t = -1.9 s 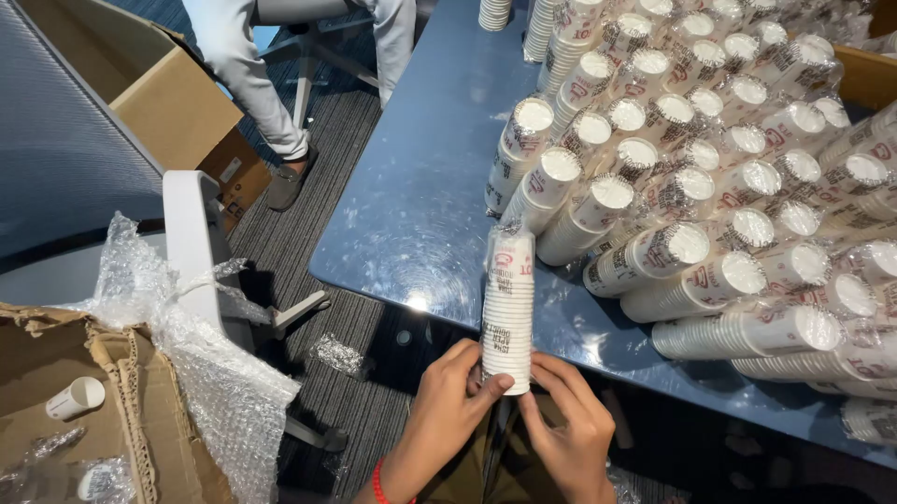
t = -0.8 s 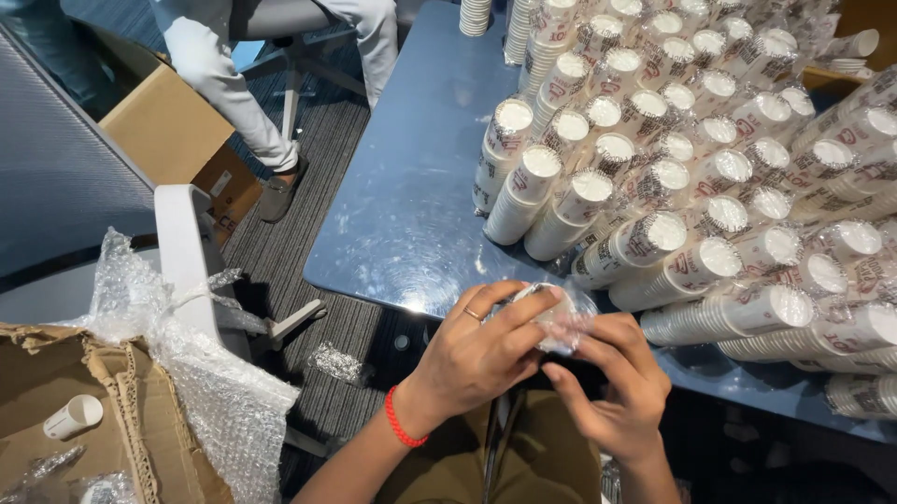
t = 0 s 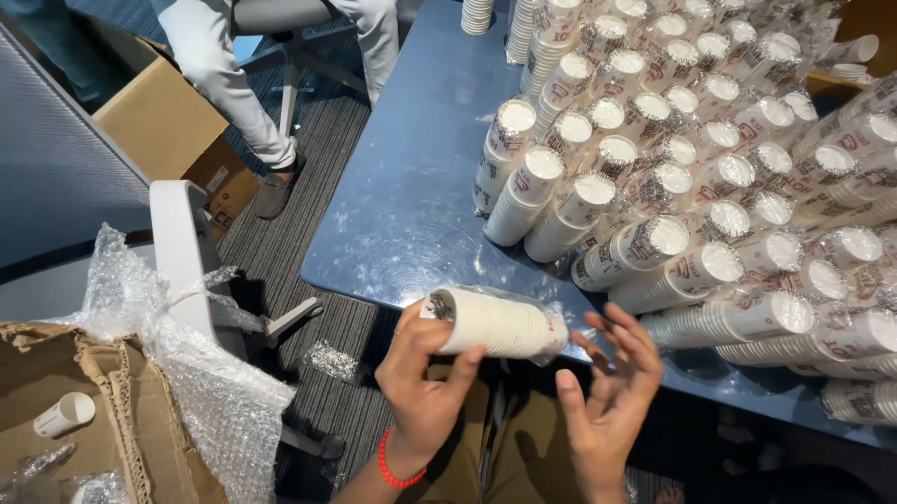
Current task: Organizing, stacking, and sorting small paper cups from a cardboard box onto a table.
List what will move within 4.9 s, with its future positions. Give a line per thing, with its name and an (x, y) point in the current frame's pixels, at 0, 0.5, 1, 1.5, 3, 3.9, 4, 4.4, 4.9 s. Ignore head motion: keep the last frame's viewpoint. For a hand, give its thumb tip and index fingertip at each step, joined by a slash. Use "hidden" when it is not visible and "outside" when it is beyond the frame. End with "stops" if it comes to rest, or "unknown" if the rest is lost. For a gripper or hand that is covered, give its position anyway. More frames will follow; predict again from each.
plastic-wrapped sleeve of paper cups: (493, 323) (580, 295) (537, 213) stops
left hand: (489, 347)/(465, 331) (446, 341)/(432, 302) (413, 370)/(401, 342) (226, 486)/(176, 471) outside outside outside outside outside
right hand: (560, 367)/(623, 330) (570, 318)/(635, 295) (553, 299)/(612, 313) (353, 424)/(382, 428) outside outside outside outside outside/(241, 478)

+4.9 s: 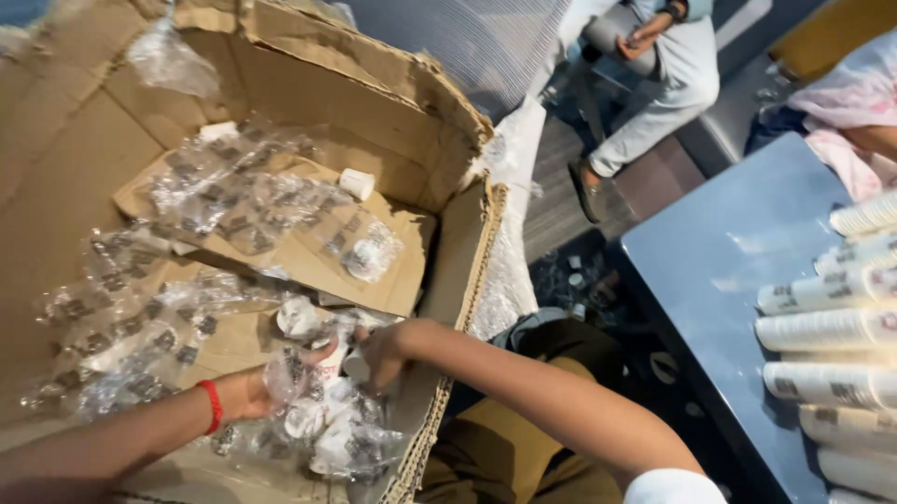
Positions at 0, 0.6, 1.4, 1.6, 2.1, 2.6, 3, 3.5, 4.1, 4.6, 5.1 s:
plastic-wrapped sleeve of paper cups: (834, 382) (834, 382) (834, 382) (834, 382) (834, 382) (834, 382) (834, 382) (834, 382) (854, 361) (832, 332) (832, 332)
small white paper cup: hidden hidden hidden hidden hidden hidden (593, 335) (873, 449) (834, 381) (835, 402) (857, 403)
small white paper cup: hidden hidden hidden hidden hidden hidden hidden (794, 416) (754, 395) (769, 392) (793, 427)
small white paper cup: hidden hidden hidden hidden hidden hidden hidden (772, 410) (732, 391) (746, 383) (775, 403)
small white paper cup: hidden hidden hidden hidden hidden hidden hidden (768, 445) (727, 422) (743, 415) (768, 438)
short stack of paper cups: hidden hidden hidden hidden (299, 287) (340, 273) (279, 273) (720, 404) (684, 389) (700, 380) (724, 391)
crumpled clear plastic wrappers: (329, 420) (349, 425) (372, 381) (348, 380) (213, 415) (369, 410) (369, 410) hidden hidden hidden hidden
left hand: (299, 370)/(301, 381) (348, 383)/(346, 398) (381, 355)/(390, 347) (380, 326)/(390, 319) (325, 313)/(330, 274) (378, 303)/(370, 232) (320, 290)/(298, 226) (724, 401)/(736, 391) (678, 383)/(698, 377) (698, 375)/(711, 370) (711, 382)/(742, 381)
right hand: (378, 388)/(381, 342) (396, 400)/(404, 364) (382, 337)/(369, 295) (375, 319)/(360, 269) (332, 352)/(334, 261) (380, 344)/(401, 241) (545, 330)/(530, 321) (806, 447)/(832, 442) (778, 378)/(805, 365) (763, 398)/(814, 397) (758, 468)/(772, 434)

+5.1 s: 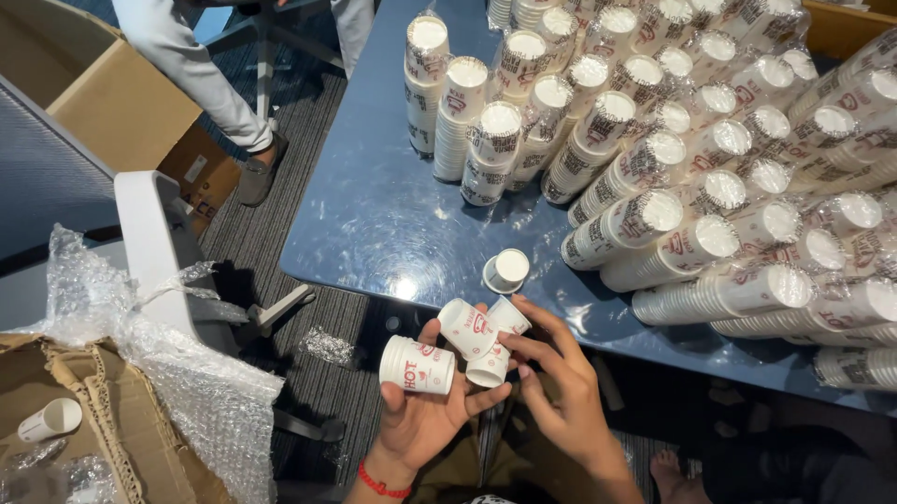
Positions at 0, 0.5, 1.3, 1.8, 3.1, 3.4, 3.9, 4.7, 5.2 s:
small white paper cup: (506, 321) (569, 313) (506, 268) (506, 268) hidden hidden hidden hidden hidden
small white paper cup: (465, 328) (450, 348) (473, 337) (559, 304) (507, 285) (507, 285) hidden hidden hidden
small white paper cup: (489, 363) (477, 378) (493, 373) (440, 346) (472, 367) (539, 329) (510, 287) hidden hidden
short stack of paper cups: (418, 365) (401, 385) (435, 380) (410, 389) (442, 413) (440, 401) (450, 332) (502, 276) (502, 276)
left hand: (386, 387)/(440, 319) (369, 404)/(427, 340) (408, 401)/(464, 338) (389, 411)/(446, 340) (437, 446)/(481, 388) (466, 424)/(476, 367) (464, 354)/(432, 316) (473, 372)/(425, 311) outside
right hand: (525, 368)/(502, 338) (549, 329)/(583, 292) (475, 390)/(489, 335) (564, 319)/(578, 273) (473, 401)/(466, 367) (524, 353)/(567, 306) (494, 303)/(525, 274) (481, 344)/(537, 316) (388, 430)/(385, 388)

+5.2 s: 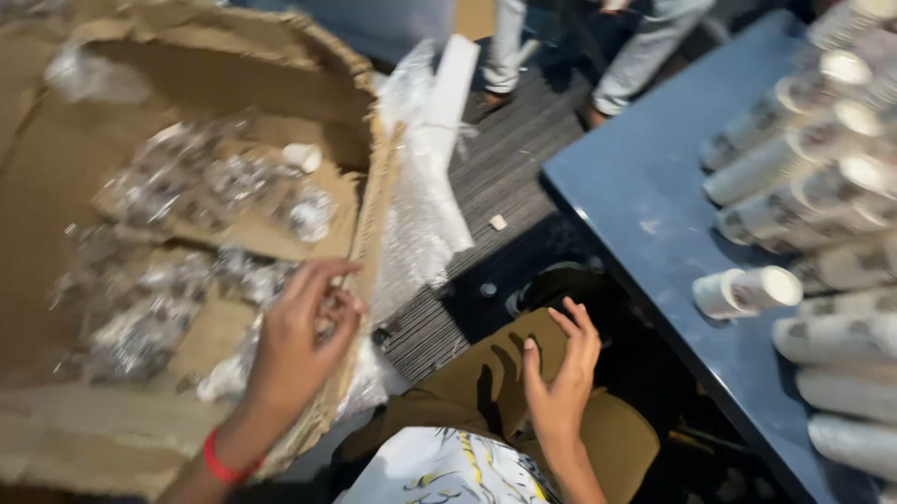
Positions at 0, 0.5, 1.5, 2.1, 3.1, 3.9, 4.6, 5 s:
crumpled clear plastic wrappers: (245, 308) (275, 343) (277, 301) (242, 260) (153, 314) stops
brown cardboard flap: (238, 203) (238, 203) (238, 203) (266, 192) (306, 187) (318, 196) (275, 212) (275, 212)
short stack of paper cups: hidden hidden hidden hidden hidden (335, 283) (293, 349) (538, 380)
small white paper cup: hidden hidden hidden hidden hidden hidden (316, 427) (547, 447)
bunch of nested paper cups: hidden hidden (319, 373) (319, 373) (319, 373) (365, 351) (357, 356) (351, 359)
left hand: (357, 302)/(357, 270) (282, 399)/(292, 307) (282, 345)/(282, 348) (244, 276)/(255, 255) (237, 395)/(226, 379) (376, 378)/(338, 299) (358, 388)/(362, 355) (350, 377)/(373, 312)
right hand: (530, 343)/(555, 311) (357, 327)/(342, 308) (335, 279)/(316, 258) (341, 268)/(321, 231) (347, 276)/(346, 235) (370, 303)/(340, 264) (325, 406)/(263, 348) (521, 427)/(498, 382)

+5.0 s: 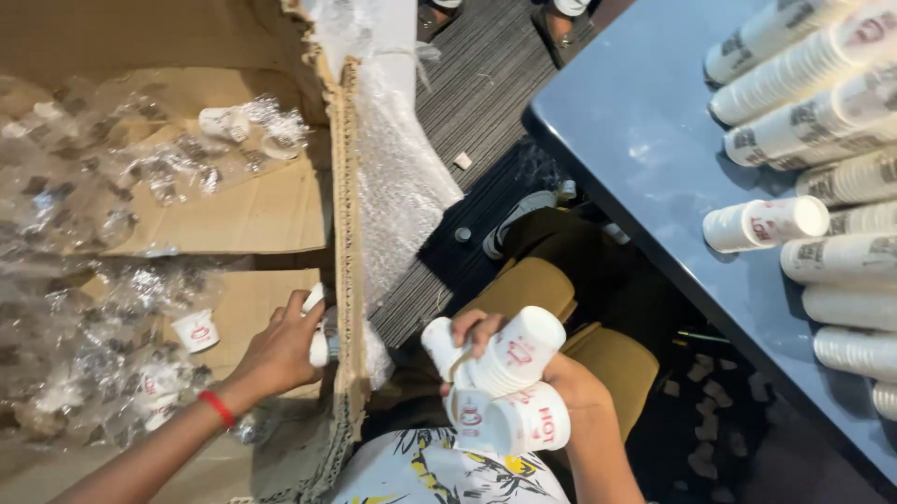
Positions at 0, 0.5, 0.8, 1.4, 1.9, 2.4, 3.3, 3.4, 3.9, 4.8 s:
short stack of paper cups: (516, 353) (663, 386) (726, 400) (769, 362) (746, 197) (783, 167) (730, 218) (745, 228) (850, 225) (861, 220)
small white paper cup: (533, 420) (649, 442) (699, 450) (692, 349) (692, 192) (692, 185) (750, 177) stops
small white paper cup: hidden hidden hidden hidden hidden (710, 168) (710, 168) (710, 168) (710, 168) (783, 239)
small white paper cup: (444, 346) (655, 352) (737, 350) outside outside (837, 123) (868, 106) stops
short stack of paper cups: (314, 298) (253, 299) (542, 285) (842, 149) (775, 45) (773, 39) (764, 46) (775, 47) (787, 49) (761, 59)
bunch of nested paper cups: (318, 349) (237, 368) (480, 357) (676, 226) (677, 125) (676, 126) (680, 126) (685, 127) (689, 131) (667, 133)
left hand: (320, 367)/(333, 294) (263, 377)/(258, 323) (503, 370)/(497, 310) (689, 239)/(665, 178) (692, 115)/(671, 85) (686, 122)/(657, 88) (712, 126)/(681, 88) (716, 126)/(686, 87) (716, 133)/(689, 90) (679, 126)/(665, 94)
right hand: (503, 407)/(472, 361) (636, 423)/(628, 373) (685, 427)/(682, 373) (703, 322)/(758, 303) (709, 194)/(779, 156) (681, 188)/(761, 154) (685, 227)/(770, 222) (689, 229)/(776, 232) (792, 231)/(869, 212) (760, 240)/(835, 243)

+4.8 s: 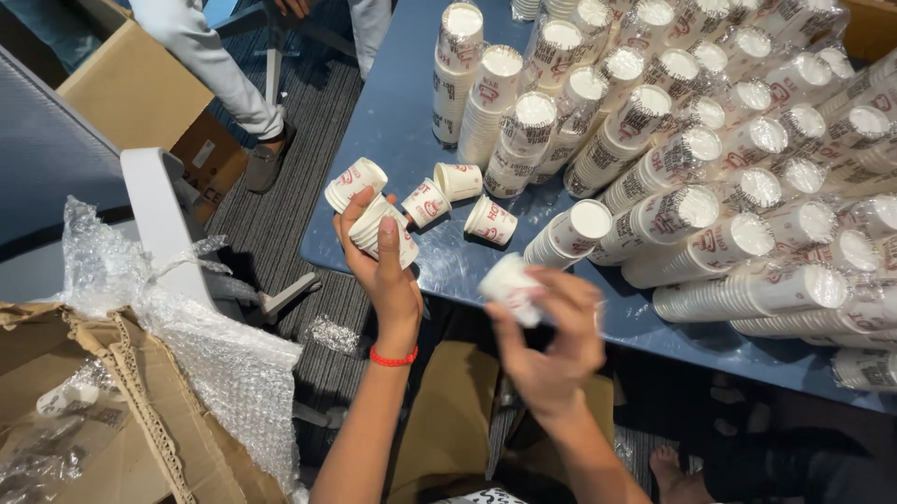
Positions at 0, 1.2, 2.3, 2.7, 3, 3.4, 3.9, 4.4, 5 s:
small white paper cup: (491, 220) (451, 269) hidden hidden hidden hidden hidden hidden hidden
small white paper cup: (513, 288) (584, 216) hidden hidden hidden hidden hidden hidden hidden
small white paper cup: (425, 203) (425, 203) (442, 197) (503, 259) (608, 204) (589, 222) stops
small white paper cup: (458, 181) (458, 181) (458, 181) (458, 181) (458, 181) (458, 181) (458, 196) (458, 208) (457, 211)
short stack of paper cups: (356, 185) (370, 174) (369, 193) (384, 197) (395, 199) (408, 229) (408, 229) (408, 229) (428, 233)
bunch of nested paper cups: (383, 231) (390, 230) (385, 249) (391, 252) (400, 253) (399, 273) (378, 295) (381, 279) (378, 288)
left hand: (389, 221)/(369, 192) (402, 223)/(385, 191) (398, 248)/(379, 210) (407, 248)/(392, 214) (422, 251)/(407, 215) (402, 277)/(413, 232) (365, 286)/(396, 246) (349, 258)/(395, 235) (343, 261)/(398, 242)
right hand: (489, 305)/(535, 289) (442, 288)/(445, 238) (426, 240)/(415, 202) (487, 280)/(519, 250) (573, 218)/(611, 195) (479, 313)/(482, 295) (481, 252)/(476, 197) (448, 235)/(443, 177) (450, 276)/(432, 233)

